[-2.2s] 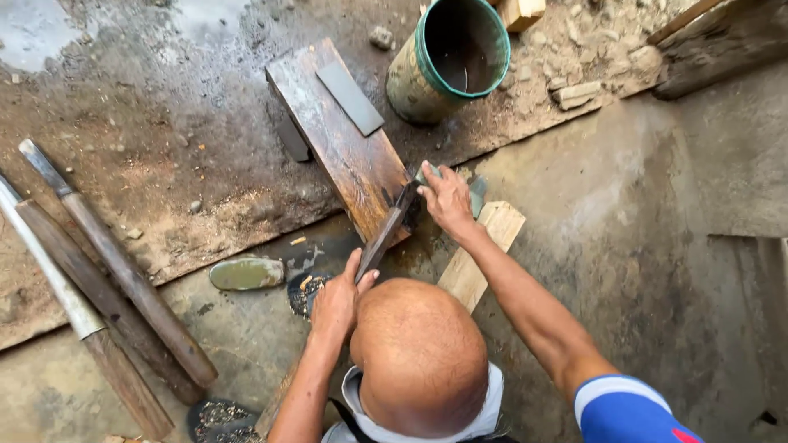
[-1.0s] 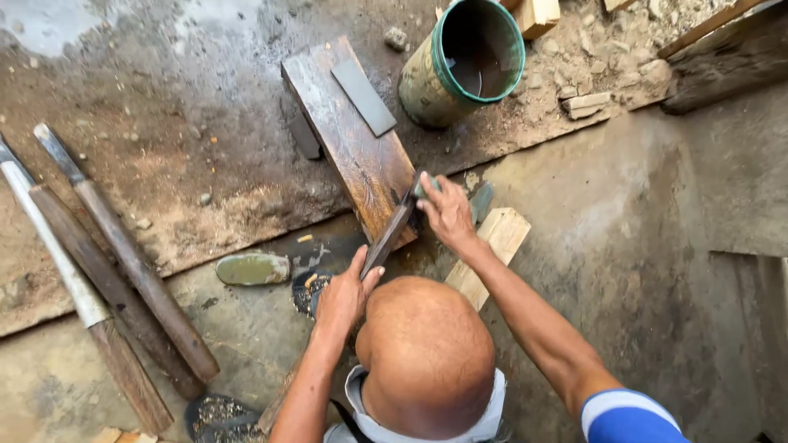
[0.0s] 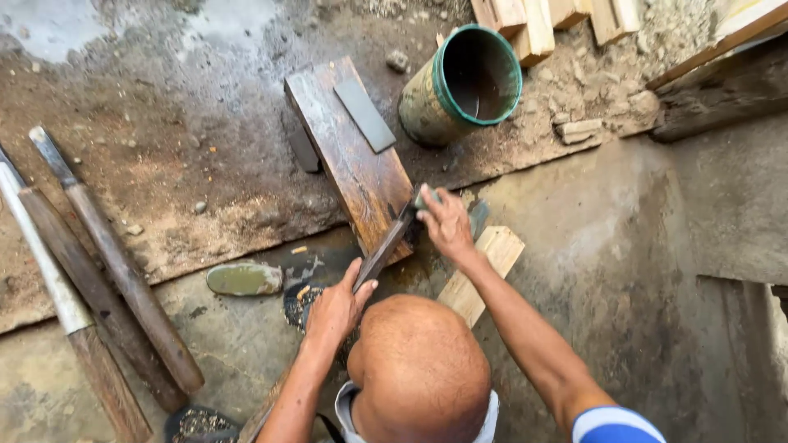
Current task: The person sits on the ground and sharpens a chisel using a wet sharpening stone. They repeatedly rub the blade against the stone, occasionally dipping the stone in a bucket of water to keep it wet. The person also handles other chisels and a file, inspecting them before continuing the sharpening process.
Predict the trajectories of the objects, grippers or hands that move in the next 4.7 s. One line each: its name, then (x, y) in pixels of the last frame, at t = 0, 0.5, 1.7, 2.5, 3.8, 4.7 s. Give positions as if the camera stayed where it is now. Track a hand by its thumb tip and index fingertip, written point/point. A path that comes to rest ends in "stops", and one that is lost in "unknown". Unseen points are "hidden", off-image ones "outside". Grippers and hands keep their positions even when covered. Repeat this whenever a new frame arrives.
small gray-green sharpening stone: (426, 198) (421, 213) (427, 191) (424, 200) stops

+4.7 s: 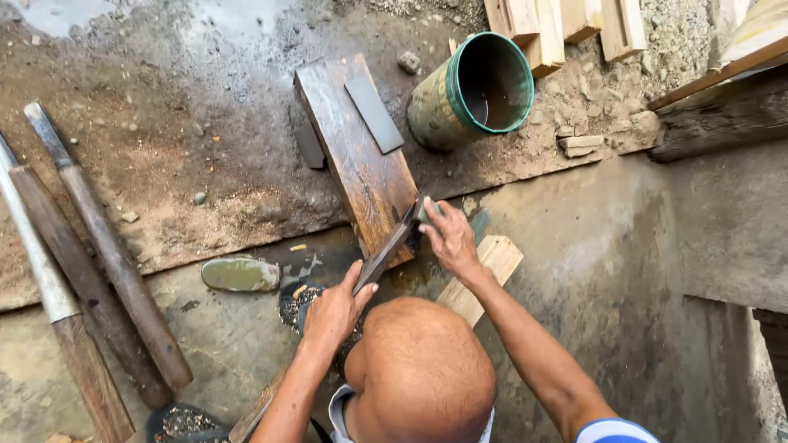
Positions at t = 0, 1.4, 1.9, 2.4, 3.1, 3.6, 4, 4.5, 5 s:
small gray-green sharpening stone: (426, 210) (430, 222) (430, 221) (435, 208) (433, 215) (429, 226) (443, 204) (437, 204) (431, 220)
left hand: (373, 284)/(357, 256) (376, 291)/(357, 261) (381, 295)/(360, 262) (384, 293)/(361, 278) (385, 293)/(362, 289) stops

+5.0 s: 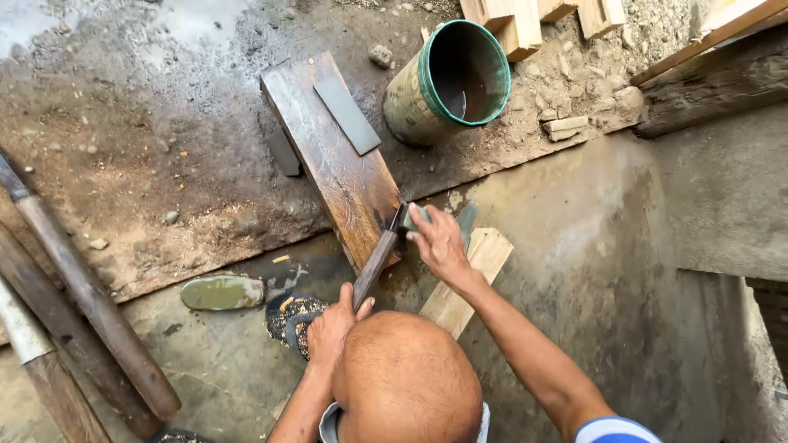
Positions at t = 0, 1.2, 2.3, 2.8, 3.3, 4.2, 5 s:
small gray-green sharpening stone: (416, 218) (421, 194) (418, 206) (422, 202) (413, 219) (415, 212) (416, 225)

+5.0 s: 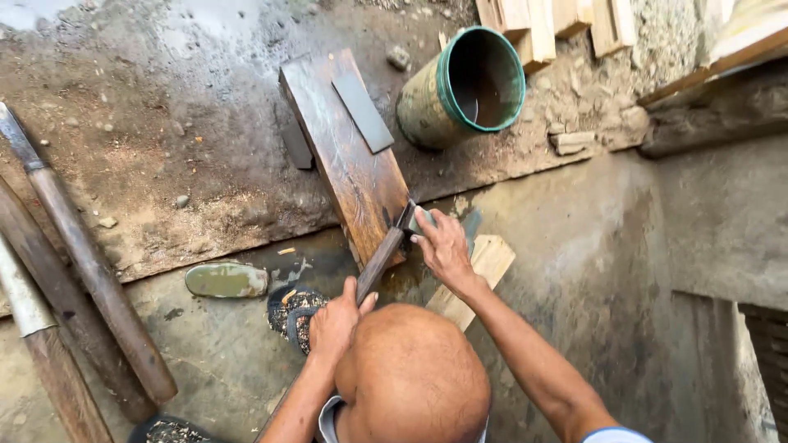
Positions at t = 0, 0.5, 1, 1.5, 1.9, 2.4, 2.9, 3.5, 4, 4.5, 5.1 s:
long wooden-handled chisel with short dark blade: (368, 279) (367, 268) (366, 267) (367, 271) (367, 267) (366, 262) (366, 273) (364, 271) (365, 276) (364, 268) (366, 266)
small gray-green sharpening stone: (421, 220) (419, 200) (423, 185) (423, 196) (422, 189) (427, 181) (420, 206) (418, 200) (417, 211) (422, 190) (421, 193)
right hand: (417, 224)/(419, 195) (416, 213)/(420, 184) (416, 210)/(420, 182) (418, 217)/(420, 188) (418, 207)/(418, 182) (419, 209)/(422, 180) (414, 219)/(415, 191) (413, 220)/(415, 190) (414, 220)/(417, 192) (417, 208)/(416, 187) (417, 212)/(419, 187)

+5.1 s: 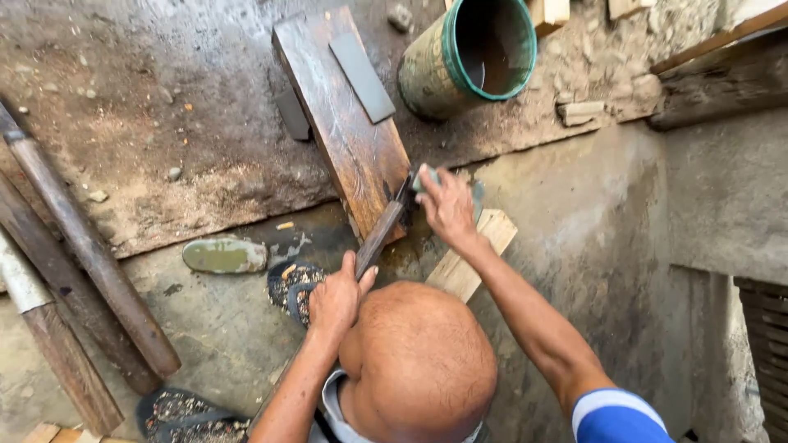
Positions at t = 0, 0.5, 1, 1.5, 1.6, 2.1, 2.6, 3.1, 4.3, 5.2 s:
small gray-green sharpening stone: (425, 180) (434, 176) (429, 182) (426, 196) (433, 176) (431, 181) (424, 196) (427, 185) (426, 184) (418, 171)

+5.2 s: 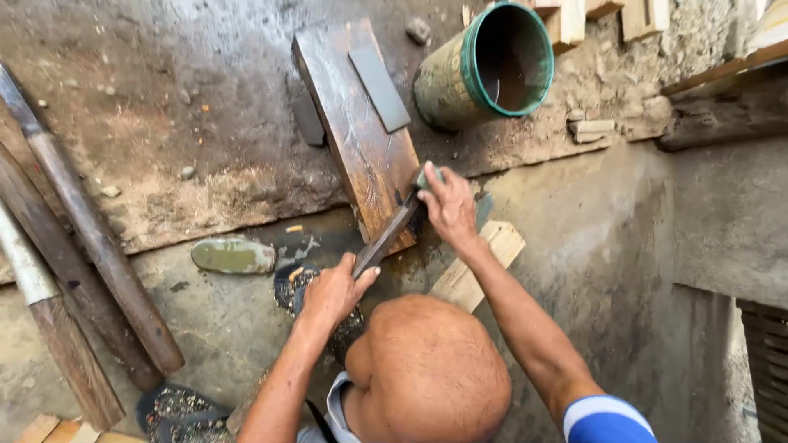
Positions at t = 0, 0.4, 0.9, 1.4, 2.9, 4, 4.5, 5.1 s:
small gray-green sharpening stone: (428, 177) (428, 193) (433, 178) (432, 191) (435, 171) (428, 180) (428, 201) (431, 199)

